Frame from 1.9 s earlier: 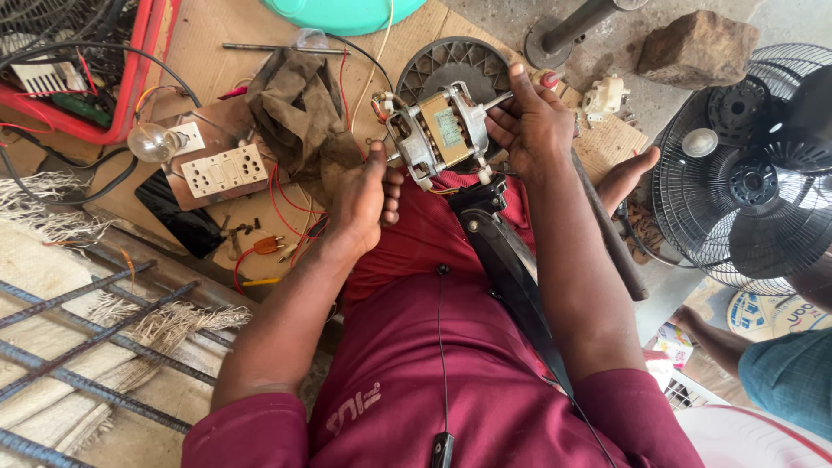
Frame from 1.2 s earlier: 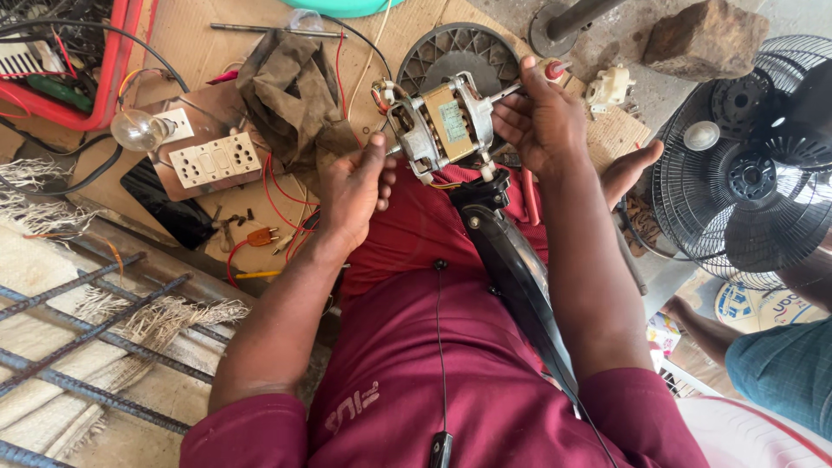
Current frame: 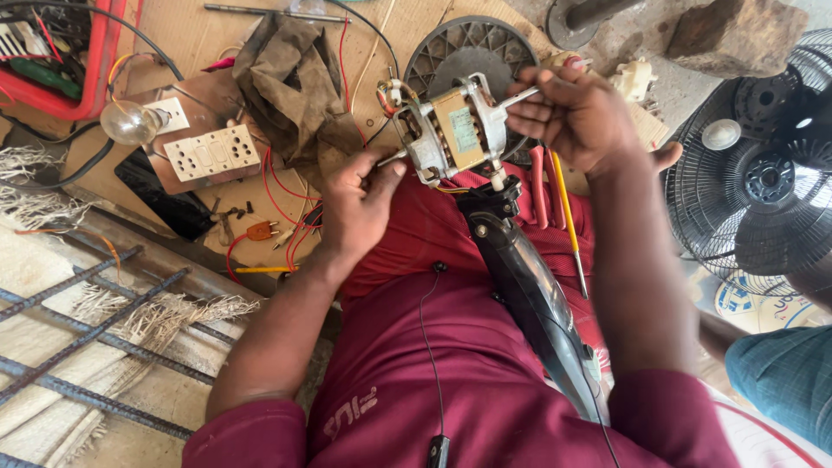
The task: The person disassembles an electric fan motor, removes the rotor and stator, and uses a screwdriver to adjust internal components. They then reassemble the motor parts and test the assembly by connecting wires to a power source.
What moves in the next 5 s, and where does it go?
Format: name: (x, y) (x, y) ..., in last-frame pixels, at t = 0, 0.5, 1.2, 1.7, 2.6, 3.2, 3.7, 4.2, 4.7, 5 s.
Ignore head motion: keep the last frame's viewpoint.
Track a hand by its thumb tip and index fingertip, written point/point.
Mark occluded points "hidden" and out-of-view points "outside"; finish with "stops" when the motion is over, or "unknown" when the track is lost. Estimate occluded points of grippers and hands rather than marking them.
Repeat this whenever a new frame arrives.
left hand: (400, 166)/(399, 156) (389, 152)/(395, 165) (392, 150)/(396, 170) (390, 150)/(389, 158) (394, 151)/(391, 162) (391, 153)/(391, 157) (385, 150)/(395, 174) (385, 157)/(386, 161) (394, 162)/(388, 163) (391, 145)/(401, 167)
right hand: (547, 76)/(526, 74) (551, 89)/(547, 76) (548, 74)/(540, 74) (551, 86)/(543, 65) (554, 84)/(547, 63) (552, 85)/(543, 73) (545, 82)/(539, 72) (545, 82)/(538, 69) (551, 82)/(538, 73) (552, 76)/(545, 77)

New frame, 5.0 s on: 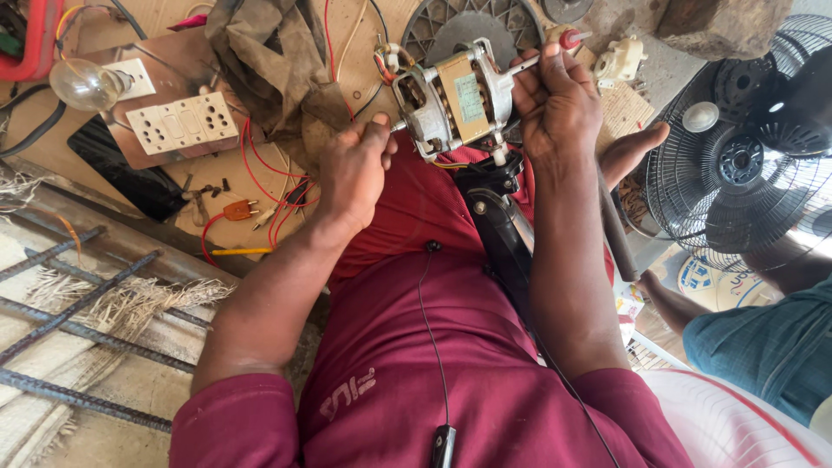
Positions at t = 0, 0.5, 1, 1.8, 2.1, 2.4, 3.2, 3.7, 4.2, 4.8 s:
metal fan motor: (459, 99) (459, 100) (449, 107) (455, 114) (454, 114) (459, 109) (476, 137) (501, 109) (506, 91) (532, 95)
black fan stand arm: (502, 242) (502, 242) (502, 242) (502, 242) (502, 242) (502, 242) (526, 331) (533, 330) (546, 342) (589, 385)
white wire connector: hidden hidden hidden hidden hidden hidden (431, 253) (431, 253) (431, 253) (452, 182)
left hand: (384, 114)/(394, 138) (376, 110)/(388, 155) (384, 135)/(390, 142) (384, 131)/(394, 151) (394, 140)/(397, 134) (345, 99)/(369, 107) (419, 77)/(412, 58) (518, 48)/(479, 16) (519, 36)/outside (475, 20)/(483, 33)
right hand: (556, 47)/(548, 48) (547, 16)/(559, 82) (531, 55)/(540, 86) (536, 60)/(548, 95) (536, 72)/(529, 81) (592, 67)/(583, 62) (465, 248)/(519, 146) (498, 210)/(497, 135) (482, 174)/(506, 121) (415, 181)/(441, 139)

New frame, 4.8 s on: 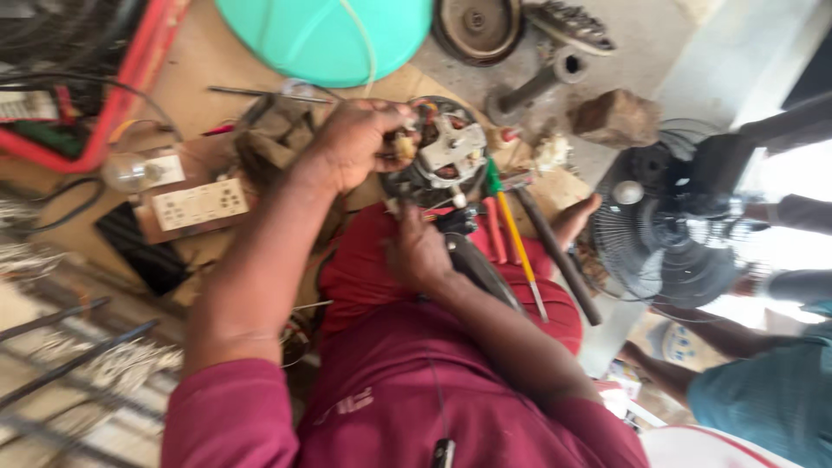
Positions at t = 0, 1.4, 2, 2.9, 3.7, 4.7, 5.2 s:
metal fan motor: (449, 149) (442, 151) (442, 143) (443, 168) stops
black fan stand arm: (481, 270) (481, 270) (481, 270) (519, 323) (495, 316) (507, 301) (506, 301)
brown cloth rag: (276, 137) (276, 137) (276, 137) (276, 137) (276, 137) (261, 192) (298, 139)
white wire connector: (395, 207) (442, 191) (443, 181) (437, 204) stops
left hand: (404, 109)/(412, 119) (433, 162)/(435, 153) (429, 157)/(439, 151) (255, 195)/(248, 185) (298, 271)/(286, 266) (276, 272)/(268, 266) (224, 161)/(219, 156)
right hand: (381, 238)/(399, 203) (453, 207)/(455, 188) (449, 198)/(452, 176) (551, 291)/(548, 289) (555, 420)/(580, 370) (541, 385)/(591, 360) (537, 389)/(585, 351)

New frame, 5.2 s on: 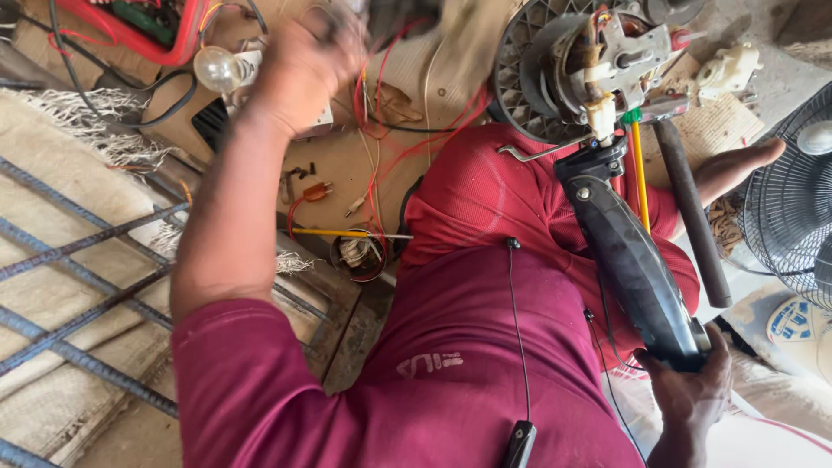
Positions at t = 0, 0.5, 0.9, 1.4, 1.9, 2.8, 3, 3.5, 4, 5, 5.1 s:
black fan stand arm: (630, 260) (626, 259) (636, 261) (632, 263) (630, 262) (600, 274) (607, 294) (636, 294) (659, 303) (633, 294) (618, 279)
brown cloth rag: (422, 32) (451, 3) stops
black power plug with cord: hidden (343, 184) (363, 171) (369, 154) (239, 126) (265, 156) (274, 154) (272, 148) (261, 164) (244, 144) (241, 153)
left hand: (348, 52)/(343, 45) (352, 163)/(342, 154) (352, 165)/(349, 161) (378, 161)/(368, 154) (237, 116)/(225, 116) (337, 101)/(321, 99) (349, 117)/(331, 115) (285, 139)/(267, 144) (280, 146)/(269, 149) (308, 123)/(290, 120) (339, 117)/(322, 110)
right hand: (638, 358)/(713, 333) (636, 358)/(710, 331) (642, 350)/(726, 330) (639, 357)/(713, 339) (638, 350)/(708, 335) (648, 384)/(733, 377) (648, 394)/(735, 389) (655, 380)/(734, 379) (672, 381)/(769, 388) (656, 377)/(759, 387) (657, 379)/(753, 386)

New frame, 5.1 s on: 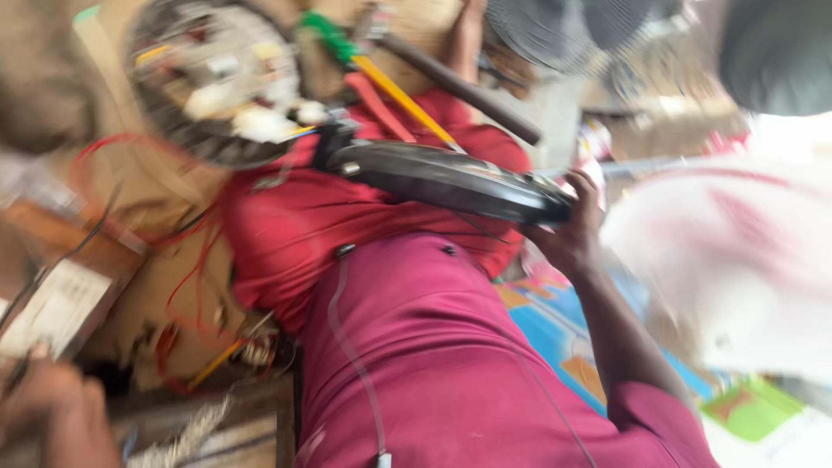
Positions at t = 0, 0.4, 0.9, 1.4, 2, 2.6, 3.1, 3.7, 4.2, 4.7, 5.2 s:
metal fan motor: (227, 72) (227, 72) (227, 72) (225, 62) (213, 70) (229, 65) (236, 62) (272, 81) (219, 82) (232, 77) (236, 58)
black fan stand arm: (442, 178) (457, 182) (398, 185) stops
black power plug with cord: (16, 372) (36, 347) (57, 324) (78, 323) (92, 317) (93, 315) (92, 311) (91, 321) (93, 306) (89, 302) (70, 326)
left hand: (93, 253)/(66, 263) (84, 268)/(58, 282) (65, 313)/(48, 328) (78, 317)/(59, 328) (92, 312)/(75, 319) (100, 310)/(79, 320) (96, 308)/(75, 318) (90, 314)/(68, 328) (91, 310)/(70, 308) (88, 309)/(75, 306) (97, 317)/(66, 309)
right hand: (522, 229)/(573, 180) (537, 237)/(583, 177) (303, 150)/(282, 19) (208, 42)/(285, 70) (206, 63)/(235, 51) (222, 33)/(285, 48) (243, 43)/(309, 50) (272, 56)/(329, 62) (251, 55)/(210, 31) (250, 56)/(240, 40) (323, 21)/(326, 9)

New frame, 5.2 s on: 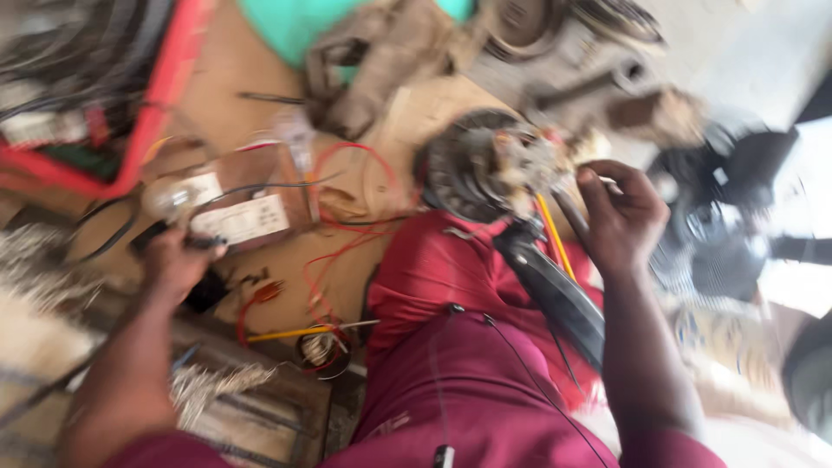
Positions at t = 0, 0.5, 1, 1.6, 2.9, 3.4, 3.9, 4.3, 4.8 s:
metal fan motor: (520, 166) (520, 166) (528, 172) (528, 174) (515, 172) (508, 165) (525, 171) (499, 153) (518, 165)
black fan stand arm: (553, 296) (553, 296) (553, 296) (553, 296) (553, 296) (553, 296) (553, 296) (553, 296) (567, 317)
black power plug with cord: (202, 242) (251, 263) stops
white wire connector: (526, 206) (526, 206) (521, 216) (512, 215) (503, 202) (491, 202) (467, 260) (451, 263) (455, 262)
left hand: (230, 249)/(213, 228) (413, 207)/(411, 198) (513, 170)/(508, 177) (522, 191)/(511, 195) (496, 212)/(503, 213) (483, 197)/(492, 206) (492, 166)/(470, 176) (435, 84)/(436, 98) (424, 146)/(429, 149)
right hand: (593, 179)/(597, 173) (555, 234)/(569, 215) (515, 227)/(532, 218) (513, 232)/(516, 221) (521, 220)/(506, 200) (517, 231)/(506, 202) (485, 284)/(477, 271) (483, 307)/(470, 279) (541, 268)/(540, 240)

